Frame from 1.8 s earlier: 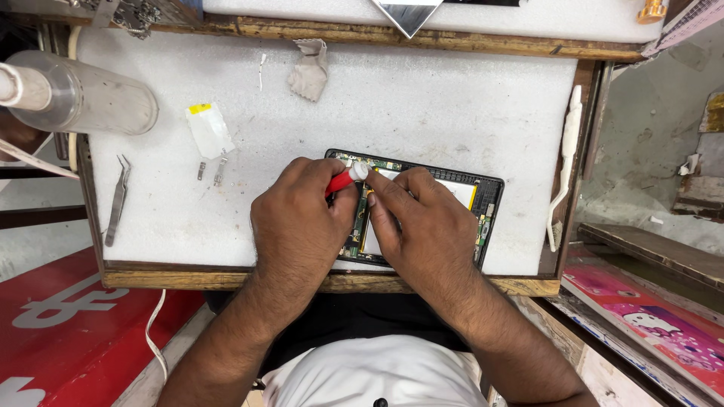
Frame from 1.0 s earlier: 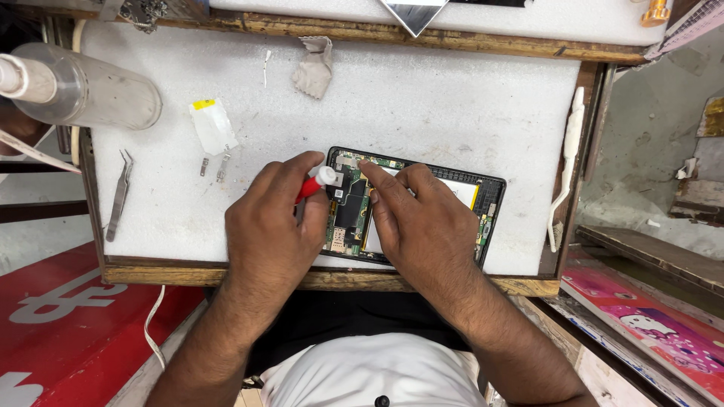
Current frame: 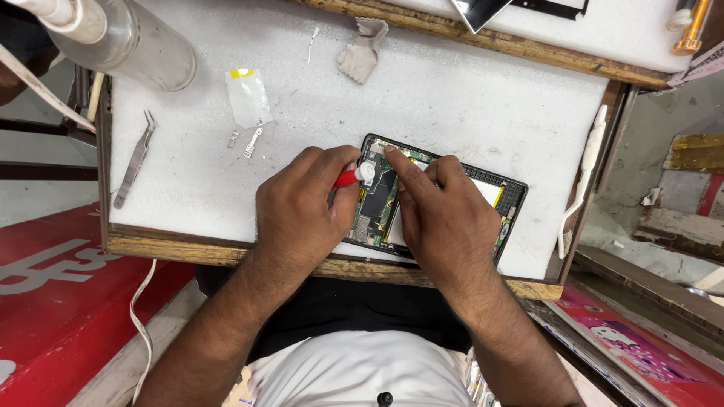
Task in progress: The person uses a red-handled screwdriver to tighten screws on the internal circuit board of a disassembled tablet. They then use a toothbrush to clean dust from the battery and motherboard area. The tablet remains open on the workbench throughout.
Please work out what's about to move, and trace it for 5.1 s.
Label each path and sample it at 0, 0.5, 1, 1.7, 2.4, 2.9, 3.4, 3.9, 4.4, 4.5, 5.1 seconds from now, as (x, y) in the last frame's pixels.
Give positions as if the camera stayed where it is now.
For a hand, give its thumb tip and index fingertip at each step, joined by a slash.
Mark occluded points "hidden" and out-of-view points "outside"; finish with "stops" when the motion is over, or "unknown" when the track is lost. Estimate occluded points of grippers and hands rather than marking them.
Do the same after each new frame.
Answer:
red-handled screwdriver: (351, 176) (351, 179) (329, 205) (348, 197) (367, 133) (391, 170) (385, 186) (390, 185) (389, 189) (386, 186) (386, 182)
opened black tablet: (433, 205) (433, 205) (436, 213) (440, 222) (444, 225) (445, 230) (437, 237) (430, 236) (427, 232) stops
left hand: (349, 178)/(351, 150) (350, 179)/(352, 153) (362, 200)/(359, 174) (380, 187)/(373, 182) (398, 144)/(384, 156) (392, 183)/(391, 159) (376, 191)/(382, 170) (373, 187)/(376, 167) (365, 182)/(373, 166) (366, 182)/(375, 162) (363, 179)/(368, 162)
right hand: (398, 183)/(393, 151) (398, 182)/(396, 153) (400, 189)/(395, 155) (402, 203)/(404, 168) (409, 210)/(407, 171) (417, 203)/(427, 161) (410, 206)/(418, 173) (405, 203)/(410, 172) (407, 199)/(404, 171) stops

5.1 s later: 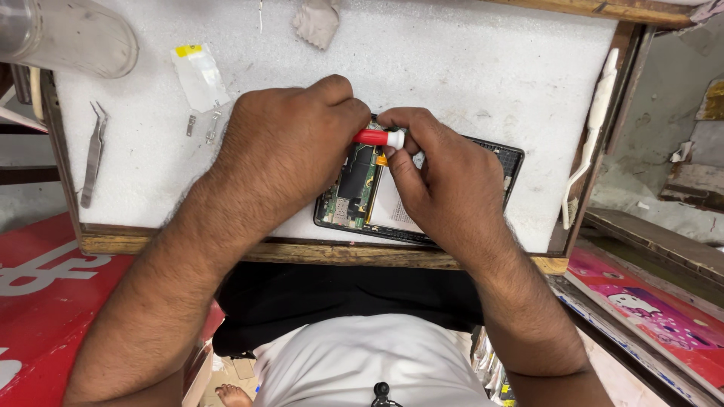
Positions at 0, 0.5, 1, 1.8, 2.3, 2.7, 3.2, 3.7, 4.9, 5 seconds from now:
red-handled screwdriver: (372, 137) (319, 89) (308, 169) (319, 160) (332, 163) (336, 162) (284, 129) (337, 43) (295, 39) (295, 39)
opened black tablet: (417, 183) (419, 179) (424, 174) (434, 181) (438, 180) (441, 179) (441, 179) (441, 181) (437, 191) (438, 191)
left hand: (347, 136)/(350, 116) (338, 98)/(339, 98) (332, 162)/(327, 147) (347, 152)/(340, 145) (355, 156)/(350, 147) (355, 157)/(350, 148) (311, 137)/(288, 122) (309, 36)/(315, 18) (378, 153)/(374, 131) (380, 153)/(374, 141)
right hand: (394, 150)/(388, 119) (380, 153)/(371, 119) (387, 146)/(375, 118) (395, 155)/(383, 128) (405, 144)/(400, 116) (406, 142)/(405, 115) (420, 132)/(417, 114) (431, 131)/(425, 119) (420, 147)/(414, 133) (417, 147)/(411, 134)

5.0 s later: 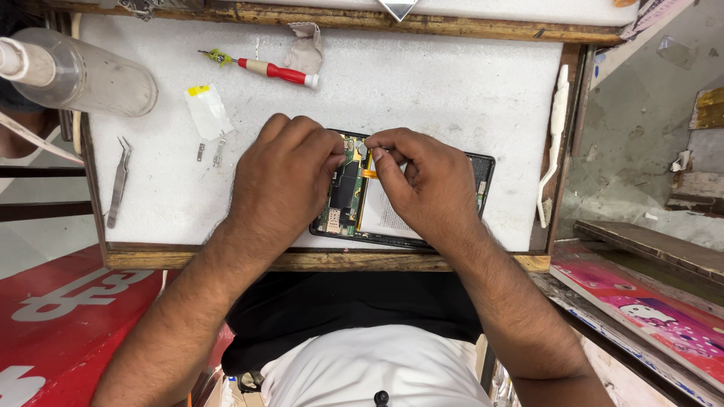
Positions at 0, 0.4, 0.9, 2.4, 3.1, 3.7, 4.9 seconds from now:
red-handled screwdriver: (267, 69) (267, 69) (267, 69) (267, 69) (267, 69) (267, 69) (166, 159)
opened black tablet: (402, 192) (400, 193) (400, 193) (397, 192) (395, 190) (394, 187) (389, 176)
left hand: (344, 161)/(337, 149) (351, 169)/(353, 168) (349, 176)/(346, 162) (327, 147)/(326, 136) (338, 134)/(328, 124) (339, 138)/(328, 124) (209, 161)/(71, 119)
right hand: (377, 153)/(371, 142) (364, 167)/(363, 161) (361, 172)/(363, 167) (356, 169)/(351, 156) (359, 165)/(352, 148) (361, 156)/(353, 139) (357, 154)/(347, 136)

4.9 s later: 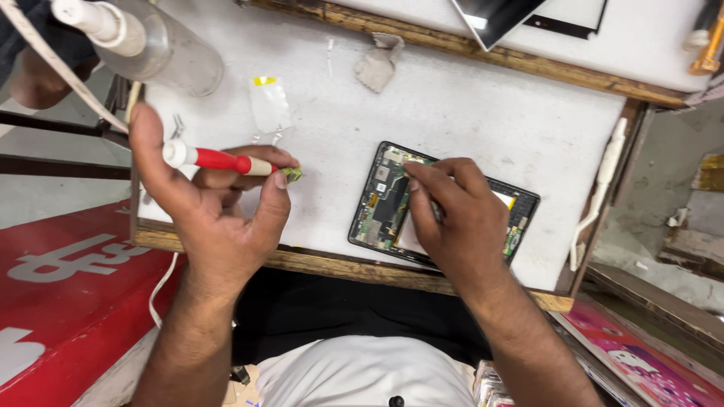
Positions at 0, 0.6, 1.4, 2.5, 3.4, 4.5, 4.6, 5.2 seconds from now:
red-handled screwdriver: (235, 163) (244, 158) (253, 161) (337, 216) (347, 211) (387, 143) (387, 143) (401, 153)
left hand: (275, 171)/(162, 116) (277, 171)/(195, 125) (285, 172)/(211, 136) (369, 217)/(313, 196) (380, 210)/(336, 187) (397, 152)/(389, 119) (397, 153)/(389, 121) (411, 165)/(436, 150)
right hand: (413, 183)/(408, 165) (419, 176)/(417, 167) (402, 188)/(400, 177) (384, 213)/(390, 200) (382, 215)/(395, 186) (410, 185)/(401, 162) (409, 186)/(402, 162) (408, 185)/(410, 172)

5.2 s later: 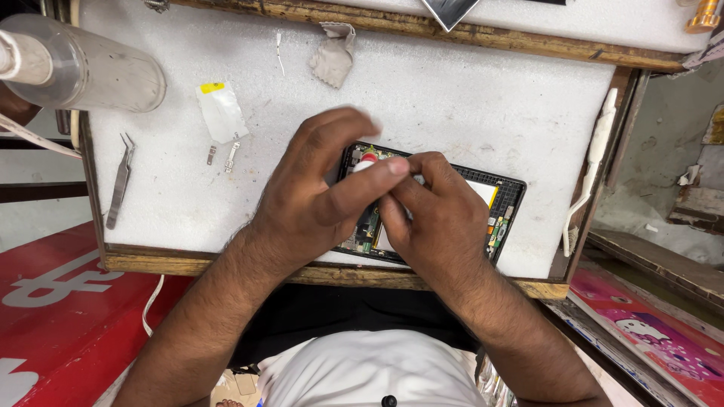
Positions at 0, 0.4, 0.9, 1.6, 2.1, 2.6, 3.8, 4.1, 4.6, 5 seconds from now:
red-handled screwdriver: (366, 161) (368, 159) (370, 157) (371, 147) hidden hidden (364, 152) hidden hidden hidden
opened black tablet: (430, 209) (425, 213) (421, 214) (419, 211) stops
left hand: (382, 170)/(397, 160) (370, 175)/(406, 150) (375, 167)/(397, 124) (373, 149)/(403, 111) (381, 162)/(410, 130) (377, 159)/(403, 124) (381, 159)/(386, 122) (380, 162)/(403, 136) (369, 153)/(413, 141) (374, 155)/(406, 135)
right hand: (386, 187)/(386, 174) (398, 180)/(391, 162) (388, 186)/(379, 162) (384, 188)/(375, 165) (387, 185)/(383, 167) (389, 183)/(382, 164) (391, 180)/(383, 162) (417, 172)/(405, 158) (454, 166)/(445, 152) (446, 165)/(436, 154)

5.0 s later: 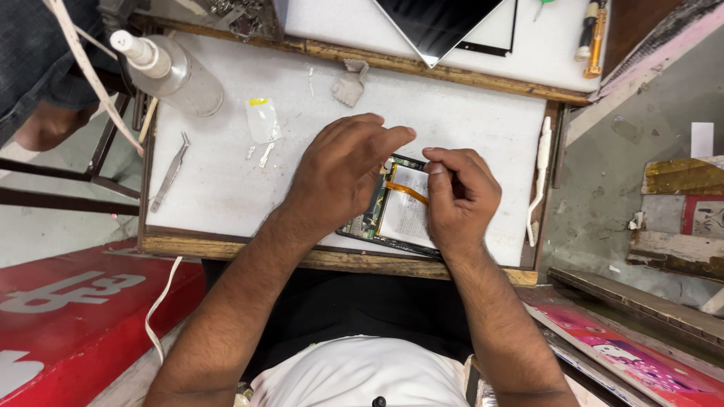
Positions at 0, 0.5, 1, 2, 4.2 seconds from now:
red-handled screwdriver: hidden (180, 138) (294, 235) (331, 224) hidden
opened black tablet: (412, 206) (412, 206) (412, 206) (407, 207) (394, 205)
left hand: (380, 155)/(409, 128) (200, 154)/(180, 128) (301, 239)/(293, 232) (333, 225)/(328, 206) outside
right hand: (435, 162)/(428, 152) (472, 181)/(463, 175) (522, 182)/(517, 175) (484, 195)/(486, 188) (442, 226)/(438, 212)

